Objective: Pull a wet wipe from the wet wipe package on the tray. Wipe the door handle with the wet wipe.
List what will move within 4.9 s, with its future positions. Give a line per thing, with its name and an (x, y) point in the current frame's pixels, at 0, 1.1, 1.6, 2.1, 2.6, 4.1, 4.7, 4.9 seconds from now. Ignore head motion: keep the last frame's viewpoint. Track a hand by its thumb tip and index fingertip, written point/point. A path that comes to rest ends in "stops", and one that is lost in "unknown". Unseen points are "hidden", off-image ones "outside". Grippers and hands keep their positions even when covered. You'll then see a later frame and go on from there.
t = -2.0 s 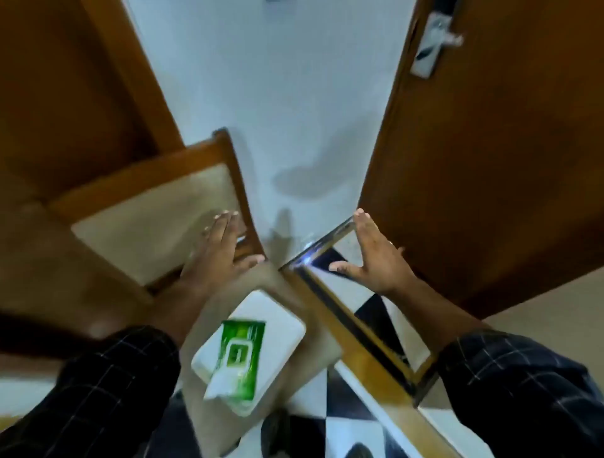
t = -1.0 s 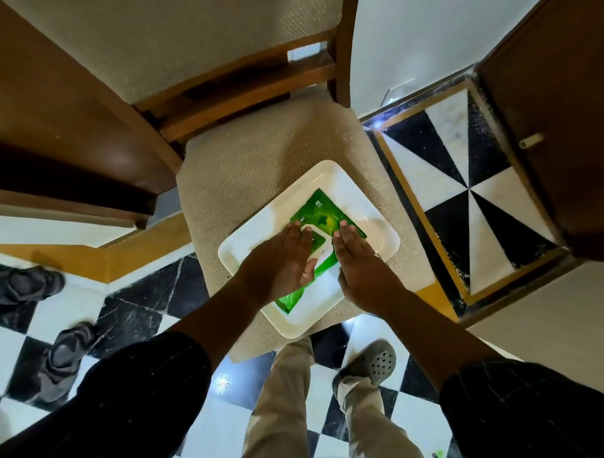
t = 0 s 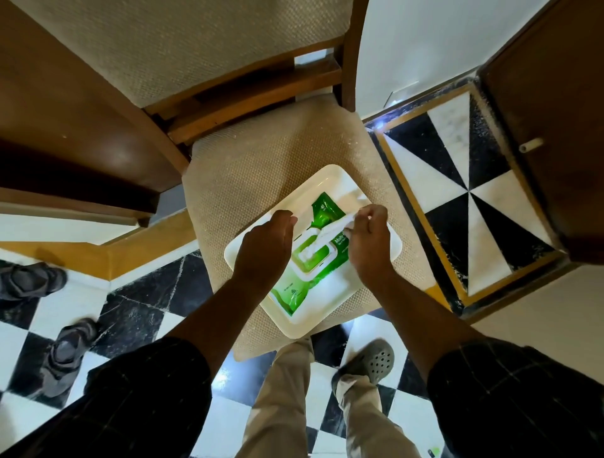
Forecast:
white wet wipe: (330, 232) (354, 209) (387, 233) outside hidden hidden hidden hidden
green wet wipe package: (310, 255) (313, 259) (312, 256) (527, 414) hidden hidden hidden hidden
left hand: (292, 216)/(287, 216) (297, 223)/(293, 220) (314, 292)/(310, 265) outside unknown
right hand: (361, 212)/(359, 214) (373, 213)/(372, 210) (403, 234)/(401, 238) outside unknown

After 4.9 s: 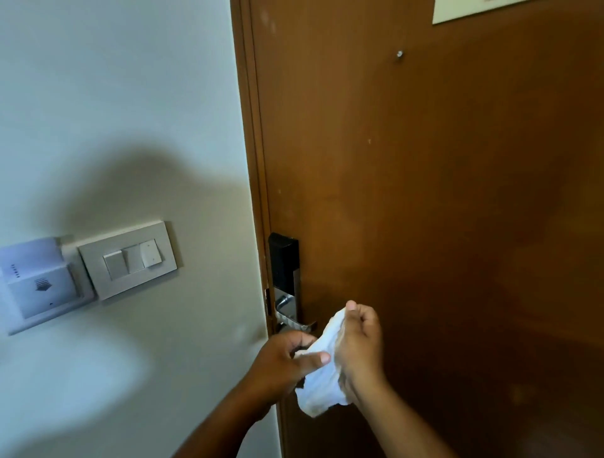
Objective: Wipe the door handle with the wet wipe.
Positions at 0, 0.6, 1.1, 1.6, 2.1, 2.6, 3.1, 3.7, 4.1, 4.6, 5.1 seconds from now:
white wet wipe: (323, 372) (280, 348) (278, 334) (290, 329) (279, 326) (277, 296) (303, 319) (281, 339) (274, 323) (318, 318) (291, 302)
left hand: (332, 349)/(328, 347) (264, 316)/(251, 318) (256, 309)/(272, 294) (271, 319)/(280, 297) (263, 284)/(261, 261) (312, 208)/(298, 170) stops
right hand: (352, 301)/(342, 310) (306, 306)/(313, 292) (311, 293)/(320, 293) (317, 304)/(319, 300) (282, 334)/(273, 310) (273, 317)/(267, 298) (267, 305)/(265, 282) (286, 340)/(291, 327) (285, 322)/(284, 313) (323, 320)/(310, 298) (282, 324)/(274, 306)

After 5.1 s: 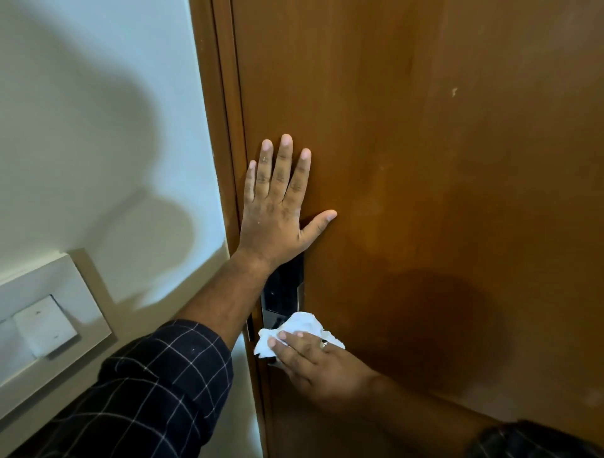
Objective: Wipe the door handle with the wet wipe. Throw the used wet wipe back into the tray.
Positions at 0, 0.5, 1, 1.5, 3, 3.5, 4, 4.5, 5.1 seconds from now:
white wet wipe: (298, 332) (293, 331) (307, 349) (296, 335) (263, 327) (322, 356) (342, 388) outside outside
left hand: (331, 205)/(303, 148) (331, 205)/(304, 146) (331, 206)/(305, 147) (329, 208)/(302, 149) (331, 208)/(305, 150) (330, 209)/(304, 152) (329, 370)/(338, 360) (298, 392)/(309, 383) outside
right hand: (292, 367)/(276, 343) (282, 378)/(270, 348) (323, 379)/(303, 362) (264, 353)/(258, 323) (264, 362)/(254, 332) (332, 391)/(313, 366) (358, 384)/(355, 387) outside outside

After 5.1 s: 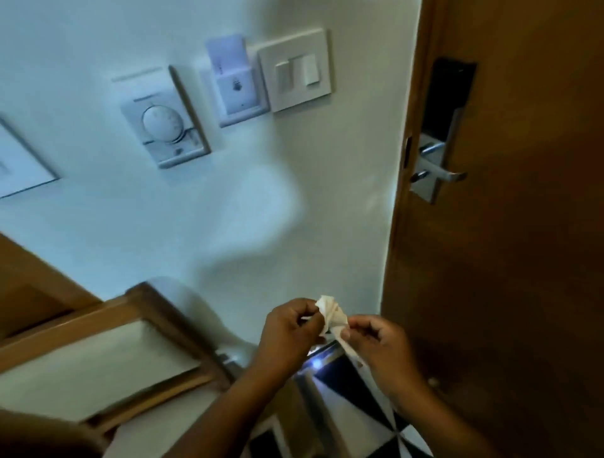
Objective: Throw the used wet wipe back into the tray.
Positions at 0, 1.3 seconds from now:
white wet wipe: (333, 321) outside
left hand: (320, 315)/(329, 320) outside
right hand: (340, 332)/(340, 327) outside

